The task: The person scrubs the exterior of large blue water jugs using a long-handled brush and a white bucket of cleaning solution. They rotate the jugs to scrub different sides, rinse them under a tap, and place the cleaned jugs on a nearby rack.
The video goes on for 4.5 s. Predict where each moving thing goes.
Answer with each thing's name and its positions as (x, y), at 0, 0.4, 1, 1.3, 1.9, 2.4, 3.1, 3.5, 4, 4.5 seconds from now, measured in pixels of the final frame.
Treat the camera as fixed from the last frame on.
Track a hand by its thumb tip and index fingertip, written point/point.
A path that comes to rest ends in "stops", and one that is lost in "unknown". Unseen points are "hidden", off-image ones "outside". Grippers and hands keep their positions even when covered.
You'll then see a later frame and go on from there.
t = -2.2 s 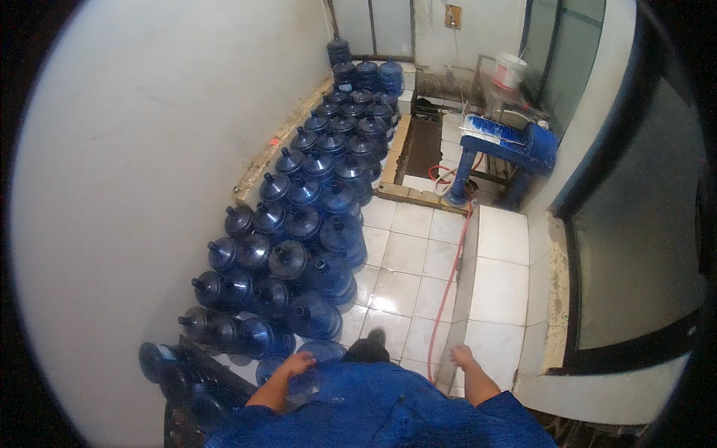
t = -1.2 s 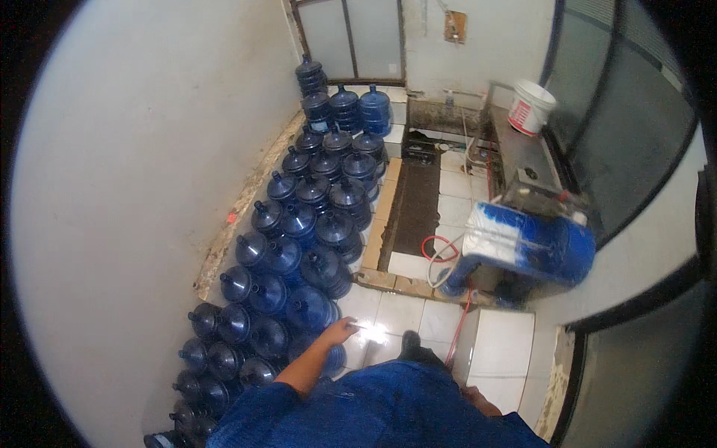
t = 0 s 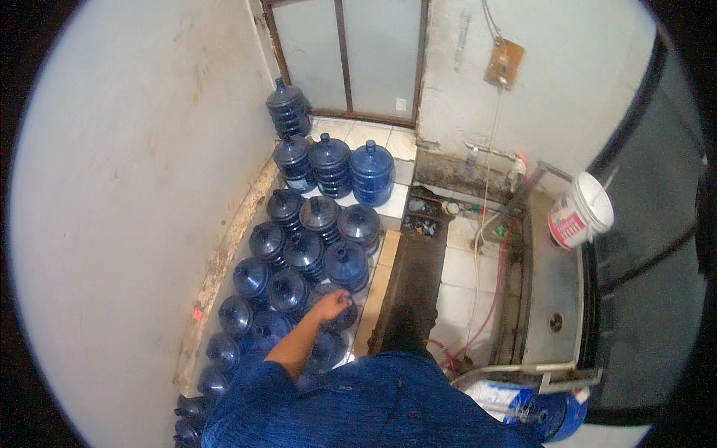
large blue water jug: (289, 112) (289, 112) (289, 112) (289, 112) (289, 112) (288, 107) (332, 100) (379, 80) (414, 129) (479, 163)
left hand: (354, 304)/(350, 297) (327, 346)/(327, 345) (337, 246)/(333, 248) (341, 193)/(338, 197) (336, 140)/(325, 141) (344, 158)/(327, 147) (343, 166)/(330, 167) (337, 172)/(334, 177) (388, 150)/(405, 167) (444, 159)/(447, 192)
right hand: (448, 382)/(448, 381) (468, 284)/(466, 281) (442, 223)/(441, 227) (442, 210)/(441, 219) (305, 105)/(303, 101) (282, 95)/(277, 86) (337, 94)/(335, 85) (381, 77)/(374, 71) (418, 105)/(420, 97) (492, 149)/(500, 148)

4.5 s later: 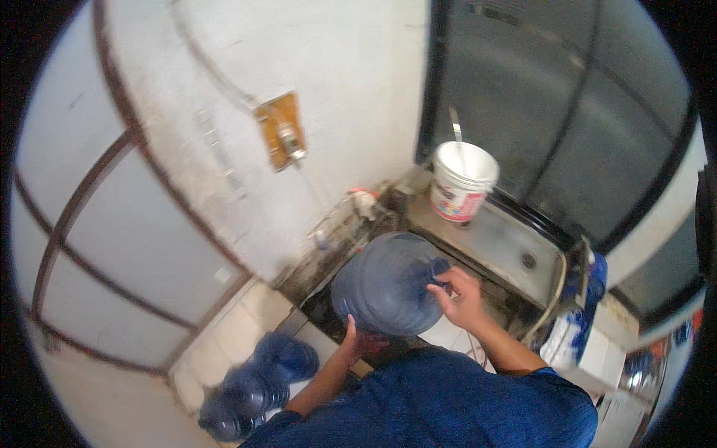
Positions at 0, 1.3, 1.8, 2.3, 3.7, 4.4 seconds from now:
large blue water jug: (390, 284) (530, 221) (533, 212) (521, 217) (532, 213) (532, 213)
cream rubber water hose: (557, 289) (557, 289) (557, 289) (551, 278) (576, 227) (567, 245)
left hand: (349, 311)/(378, 321) (487, 228)/(491, 250) (495, 232)/(497, 250) (492, 232)/(491, 238) (491, 227)/(491, 235) (491, 210)/(491, 214)
right hand: (430, 291)/(436, 282) (544, 215)/(548, 204) (548, 188)/(552, 178) (557, 262)/(561, 265) (581, 237)/(581, 236) (570, 245)/(570, 246)

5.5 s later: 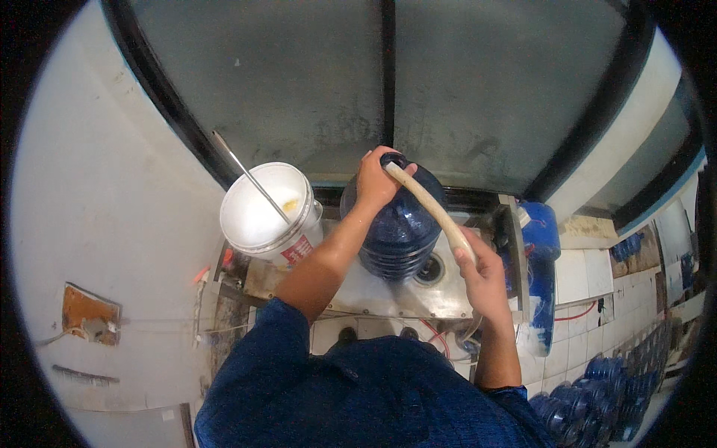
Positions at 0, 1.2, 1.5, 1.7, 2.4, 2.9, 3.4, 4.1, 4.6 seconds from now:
large blue water jug: (392, 220) (380, 215) (384, 215) (385, 215) (370, 211) (373, 211) (374, 218) (377, 216) (381, 213)
cream rubber water hose: (439, 214) (428, 224) (429, 205) (425, 201) (433, 224) (414, 206) (401, 205) (404, 210) (410, 198)
left hand: (412, 170)/(396, 158) (343, 223)/(326, 195) (385, 181)/(373, 142) (397, 176)/(399, 151) (351, 218)/(323, 188) (382, 178)/(370, 155) (386, 193)/(363, 163) (388, 187)/(381, 164) (398, 165)/(390, 147)
right hand: (458, 249)/(458, 228) (454, 258)/(452, 241) (450, 244)/(450, 228) (450, 243)/(449, 225) (449, 260)/(450, 245) (436, 242)/(436, 225) (426, 244)/(425, 226) (427, 248)/(429, 228) (435, 242)/(435, 222)

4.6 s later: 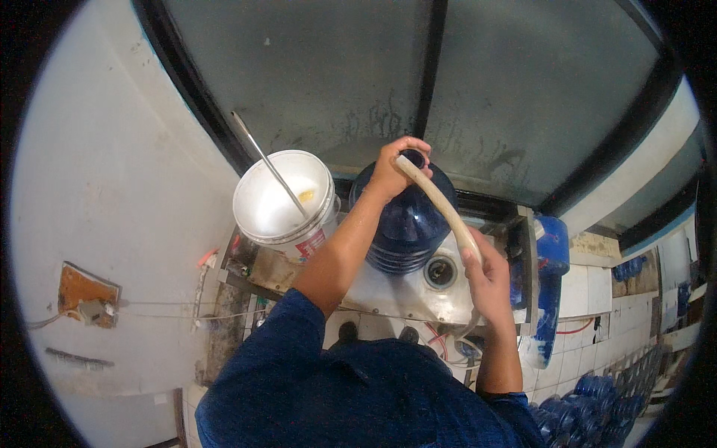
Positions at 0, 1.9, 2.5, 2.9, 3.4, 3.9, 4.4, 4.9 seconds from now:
large blue water jug: (402, 213) (413, 214) (416, 212) (416, 210) (412, 214) (414, 215) (431, 214) (400, 240)
cream rubber water hose: (443, 204) (447, 211) (466, 243) (470, 214) (462, 253) (485, 248) (486, 216) (484, 248)
left hand: (428, 167)/(422, 148) (434, 188)/(419, 153) (416, 193)/(404, 164) (451, 170)/(436, 155) (381, 212)/(367, 187) (389, 196)/(368, 183) (439, 161)/(416, 156) (318, 253)/(312, 239)
right hand: (464, 251)/(463, 230) (468, 259)/(468, 238) (480, 281)/(481, 264) (486, 268)/(487, 246) (481, 292)/(478, 278) (500, 285)/(497, 271) (508, 261)/(501, 242) (501, 273)/(495, 263)

